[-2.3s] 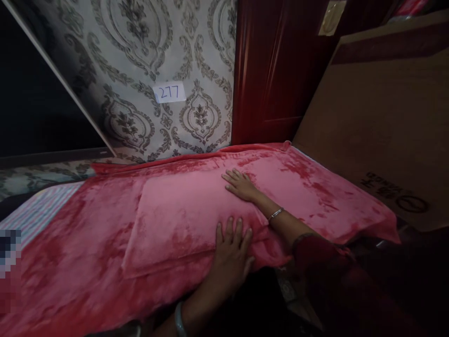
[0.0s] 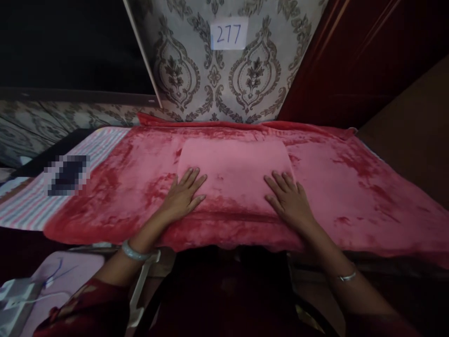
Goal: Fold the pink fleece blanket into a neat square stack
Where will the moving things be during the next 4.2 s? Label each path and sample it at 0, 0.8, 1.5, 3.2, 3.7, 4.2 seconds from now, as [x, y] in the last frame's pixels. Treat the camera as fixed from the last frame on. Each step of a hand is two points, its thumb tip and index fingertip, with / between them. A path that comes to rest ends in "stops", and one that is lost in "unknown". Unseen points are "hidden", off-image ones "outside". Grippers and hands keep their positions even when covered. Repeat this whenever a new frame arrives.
left hand: [203, 195]/[204, 177] [210, 210]/[212, 188] [173, 194]/[171, 183] [173, 192]/[174, 188] [172, 190]/[173, 190] [174, 202]/[174, 198]
right hand: [266, 194]/[264, 177] [278, 208]/[277, 187] [321, 204]/[307, 196] [312, 200]/[314, 207] [308, 202]/[312, 210] [304, 210]/[306, 213]

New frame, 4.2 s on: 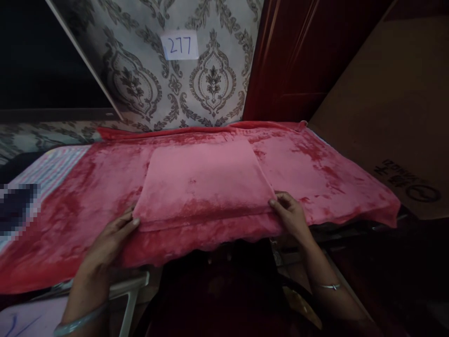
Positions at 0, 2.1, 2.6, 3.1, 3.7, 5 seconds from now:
left hand: [145, 217]/[148, 213] [156, 170]/[155, 176] [159, 151]/[153, 152] [156, 168]/[156, 174] [147, 220]/[145, 221] [191, 227]/[191, 203]
right hand: [270, 200]/[273, 203] [253, 166]/[253, 172] [245, 151]/[247, 154] [253, 165]/[253, 166] [270, 198]/[271, 201] [187, 197]/[175, 187]

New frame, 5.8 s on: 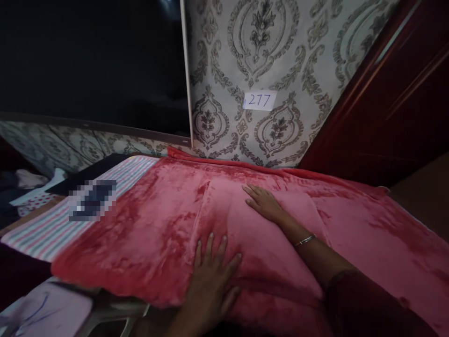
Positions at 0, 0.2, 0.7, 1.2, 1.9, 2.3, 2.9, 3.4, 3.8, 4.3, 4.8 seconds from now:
left hand: [233, 281]/[241, 253] [229, 279]/[235, 254] [224, 280]/[229, 259] [220, 276]/[229, 258] [301, 306]/[297, 264] [294, 310]/[294, 267] [285, 290]/[295, 261] [290, 283]/[297, 267] [314, 232]/[317, 221] [310, 208]/[307, 195] [306, 204]/[305, 190]
right hand: [246, 199]/[243, 186] [231, 210]/[226, 196] [211, 196]/[208, 185] [212, 191]/[210, 181] [275, 228]/[265, 211] [282, 199]/[275, 191] [289, 212]/[287, 195] [294, 250]/[290, 228] [291, 260]/[289, 235] [292, 264]/[291, 236] [294, 262]/[293, 237]

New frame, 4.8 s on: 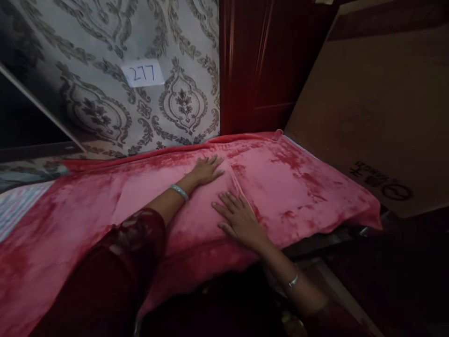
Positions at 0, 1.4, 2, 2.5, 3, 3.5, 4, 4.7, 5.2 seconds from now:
folded pink fleece blanket: [181, 206] [178, 212] [150, 229] [188, 217] [189, 217] [182, 222] stops
left hand: [223, 171]/[222, 158] [112, 274]/[124, 249] outside unknown
right hand: [217, 224]/[212, 204] [253, 226]/[238, 210] [263, 112]/[258, 108] [226, 165]/[223, 172] [221, 166]/[224, 161] [191, 190]/[189, 178] [216, 170]/[217, 165] [193, 181]/[193, 172] [198, 185]/[196, 175]

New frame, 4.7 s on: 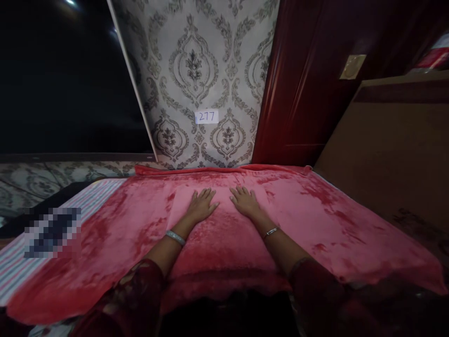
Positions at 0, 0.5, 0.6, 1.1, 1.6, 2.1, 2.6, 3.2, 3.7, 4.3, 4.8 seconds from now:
left hand: [217, 203]/[214, 192] [224, 205]/[224, 194] [213, 200]/[212, 191] [189, 193]/[189, 189] [213, 254]/[222, 235] [217, 270]/[227, 250] [215, 267]/[224, 245] [221, 213]/[227, 202] [198, 192]/[196, 186] [208, 234]/[206, 213] [209, 231]/[207, 212]
right hand: [230, 195]/[230, 188] [233, 200]/[231, 191] [232, 200]/[231, 191] [232, 199]/[231, 191] [224, 214]/[216, 206] [246, 203]/[244, 192] [244, 202]/[241, 194] [216, 254]/[205, 234] [216, 252]/[206, 233] [240, 196]/[239, 188] [253, 204]/[254, 191]

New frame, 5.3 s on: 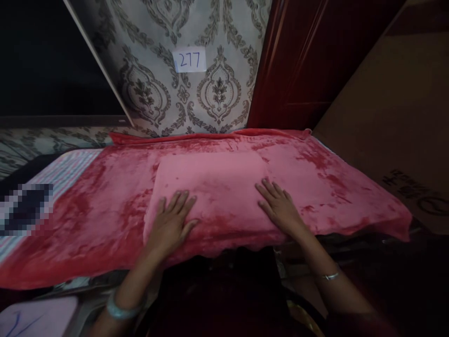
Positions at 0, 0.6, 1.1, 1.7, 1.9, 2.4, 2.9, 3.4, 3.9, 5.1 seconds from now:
left hand: [196, 219]/[196, 199] [176, 212]/[174, 195] [195, 202]/[192, 186] [179, 194]/[181, 183] [207, 203]/[218, 200] [192, 172]/[190, 161] [182, 169]/[173, 162] [211, 184]/[214, 186] [194, 162]/[190, 159] [195, 220]/[193, 198]
right hand: [257, 201]/[253, 186] [258, 198]/[251, 185] [239, 192]/[236, 179] [250, 187]/[246, 173] [224, 204]/[211, 189] [238, 170]/[238, 160] [241, 169]/[243, 160] [218, 187]/[210, 187] [229, 160]/[230, 157] [231, 214]/[229, 195]

